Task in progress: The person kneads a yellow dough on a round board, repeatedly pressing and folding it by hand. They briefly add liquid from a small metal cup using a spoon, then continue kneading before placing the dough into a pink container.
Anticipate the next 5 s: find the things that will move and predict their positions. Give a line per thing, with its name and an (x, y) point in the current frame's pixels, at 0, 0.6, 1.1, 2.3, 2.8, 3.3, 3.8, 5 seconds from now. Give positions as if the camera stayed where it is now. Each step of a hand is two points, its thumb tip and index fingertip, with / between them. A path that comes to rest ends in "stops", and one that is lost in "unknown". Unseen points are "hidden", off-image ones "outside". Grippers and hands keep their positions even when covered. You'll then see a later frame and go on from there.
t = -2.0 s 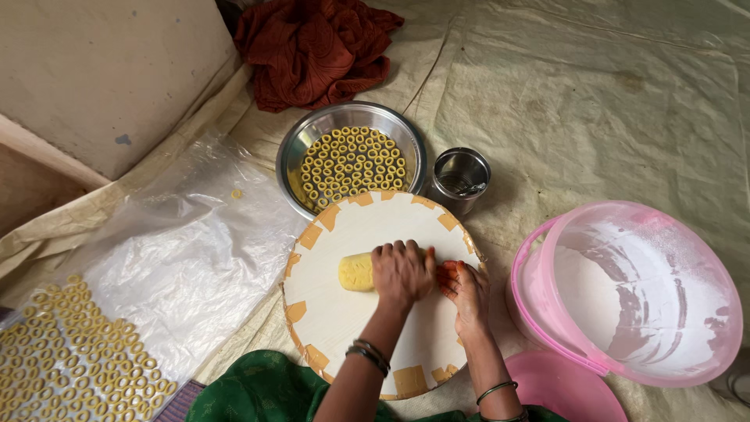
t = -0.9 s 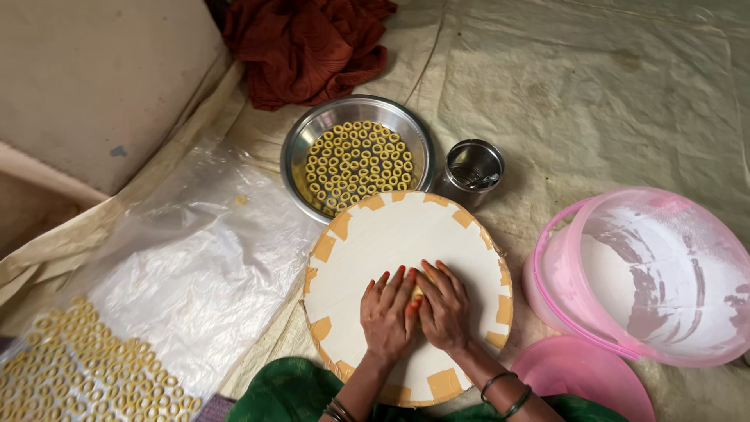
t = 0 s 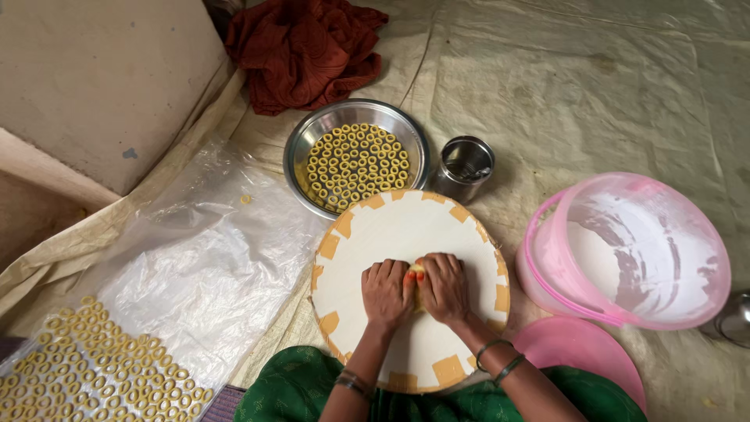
yellow dough lump: (416, 282) (413, 288) (411, 283) (410, 282) (411, 264) (430, 235) (414, 255) (432, 278)
left hand: (411, 271)/(406, 269) (406, 264)/(402, 260) (400, 240)/(395, 262) (357, 278)/(343, 253) (359, 275)/(336, 250) (359, 274)/(340, 250) (426, 297)/(390, 247) (384, 275)/(369, 245)
right hand: (420, 272)/(419, 263) (416, 260)/(416, 262) (410, 245)/(417, 256) (383, 319)/(377, 265) (372, 278)/(390, 250) (461, 209)/(427, 203) (459, 225)/(422, 228) (394, 299)/(397, 255)

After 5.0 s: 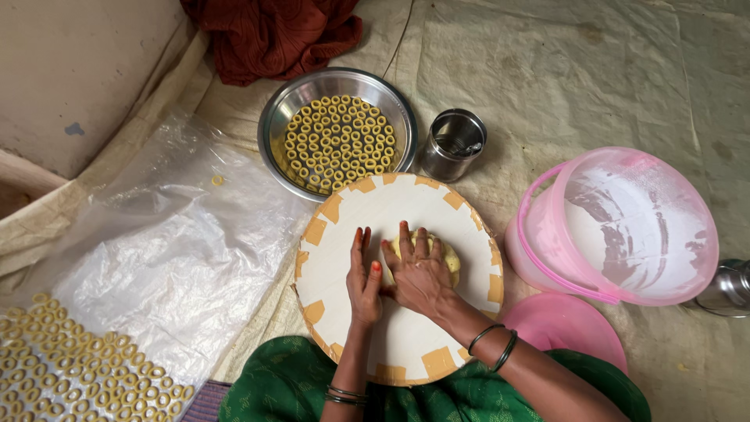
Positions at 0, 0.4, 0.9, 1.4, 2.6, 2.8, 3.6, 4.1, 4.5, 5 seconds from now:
yellow dough lump: (423, 260) (426, 257) (474, 219) (419, 244) (420, 244) (430, 223) (420, 246) (424, 280) (419, 260) (441, 204)
left hand: (376, 261)/(357, 229) (379, 261)/(354, 229) (375, 260)/(352, 231) (355, 253)/(343, 227) (373, 255)/(348, 225) (373, 253)/(347, 226) (361, 256)/(345, 230) (364, 257)/(350, 229) (370, 259)/(353, 230) (373, 260)/(353, 234)
right hand: (385, 284)/(385, 238) (387, 251)/(400, 240) (507, 181)/(483, 183) (403, 306)/(413, 254) (380, 261)/(397, 231) (414, 193)/(421, 194) (451, 236)/(428, 233) (391, 313)/(393, 271) (391, 282)/(392, 239) (466, 142)/(444, 157)

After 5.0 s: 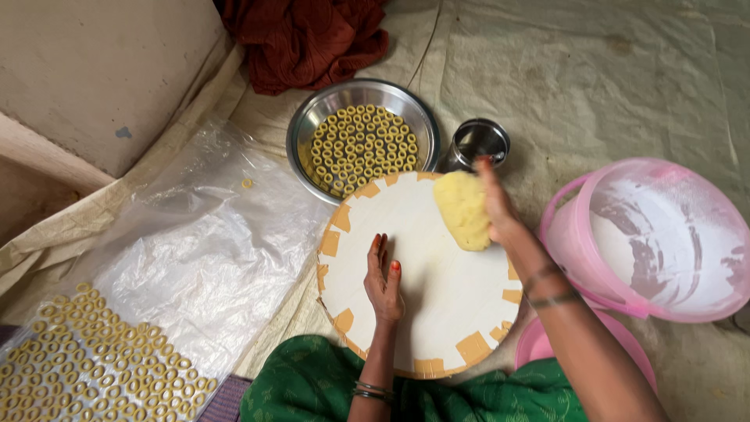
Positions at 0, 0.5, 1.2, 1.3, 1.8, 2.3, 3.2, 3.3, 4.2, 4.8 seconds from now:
yellow dough lump: (464, 210) (439, 244) (450, 272) (450, 265) (481, 219) (447, 250) (424, 278) (422, 282) (515, 223) (432, 240)
left hand: (396, 260)/(377, 235) (388, 256)/(375, 232) (387, 252)/(374, 227) (387, 251)/(375, 226) (391, 249)/(376, 227) (388, 252)/(367, 228) (380, 255)/(365, 228) (382, 254)/(368, 227) (404, 256)/(382, 226) (400, 250)/(381, 222)
right hand: (493, 151)/(469, 165) (461, 241)/(453, 227) (404, 295)/(408, 269) (403, 282)/(410, 261) (507, 175)/(485, 178) (474, 215)/(460, 197) (407, 299)/(413, 262) (398, 307)/(407, 271) (622, 244)/(540, 198) (423, 182)/(422, 176)

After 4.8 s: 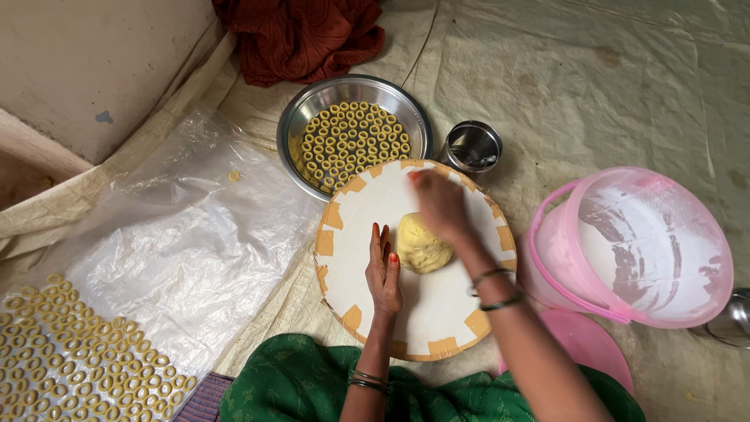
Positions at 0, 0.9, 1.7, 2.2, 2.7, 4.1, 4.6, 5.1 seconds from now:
yellow dough lump: (424, 243) (433, 259) (495, 243) (435, 242) (441, 264) (446, 296) (442, 226) (439, 265)
left hand: (393, 252)/(374, 223) (382, 252)/(373, 229) (378, 255)/(373, 231) (376, 256)/(379, 230) (373, 262)/(381, 233) (377, 268)/(384, 232) (382, 270)/(383, 233) (380, 264)/(386, 232)
right hand: (417, 184)/(415, 178) (399, 258)/(414, 235) (583, 216)/(501, 208) (473, 218)/(451, 232) (398, 266)/(408, 232) (413, 355)/(438, 298) (432, 182)/(451, 148) (435, 271)/(446, 229)

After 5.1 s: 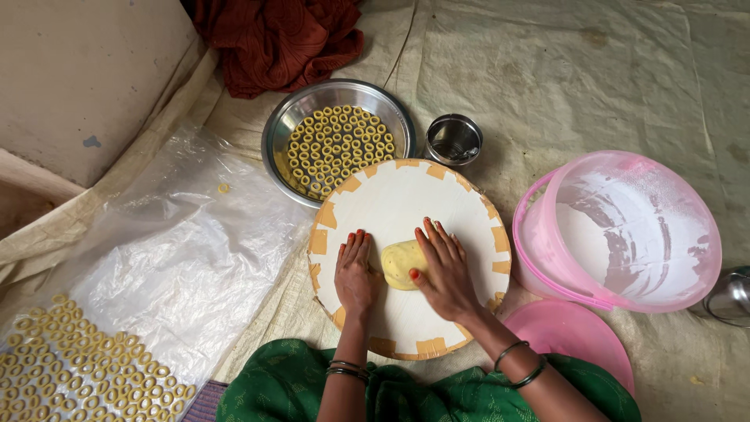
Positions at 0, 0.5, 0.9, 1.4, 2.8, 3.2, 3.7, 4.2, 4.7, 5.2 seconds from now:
yellow dough lump: (412, 264) (422, 259) (428, 284) (441, 223) (429, 257) (451, 246) (432, 262) (438, 255) (480, 238) (424, 255)
right hand: (409, 270)/(418, 227) (377, 246)/(385, 216) (389, 299)/(396, 268) (455, 160)/(422, 175) (391, 247)/(396, 244) (472, 207)/(437, 216) (435, 201)/(441, 182) (414, 220)/(429, 226) (552, 169)/(480, 199) (476, 226)/(428, 229)

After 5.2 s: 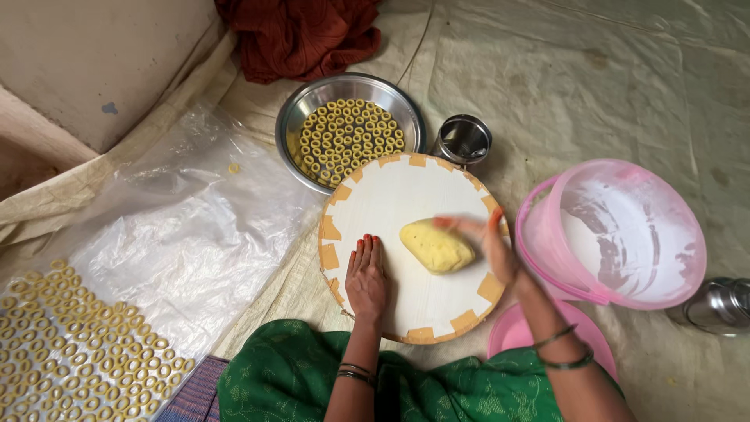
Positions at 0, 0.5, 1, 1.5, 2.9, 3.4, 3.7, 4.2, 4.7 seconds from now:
yellow dough lump: (437, 246) (419, 260) (423, 259) (435, 257) (414, 246) (419, 242) (418, 239) (424, 239) (421, 234)
left hand: (372, 265)/(373, 239) (372, 261)/(373, 236) (371, 267)/(373, 238) (452, 231)/(440, 212) (467, 264)/(432, 218) (442, 199)/(426, 216) (432, 188)/(414, 204) (425, 214)/(404, 191) (415, 206)/(402, 207)
right hand: (490, 220)/(441, 222) (393, 243)/(415, 235) (409, 236)/(417, 221) (458, 236)/(447, 220) (447, 230)/(433, 235) (456, 223)/(446, 247) (457, 220)/(447, 243) (452, 219)/(437, 227) (451, 219)/(436, 226)

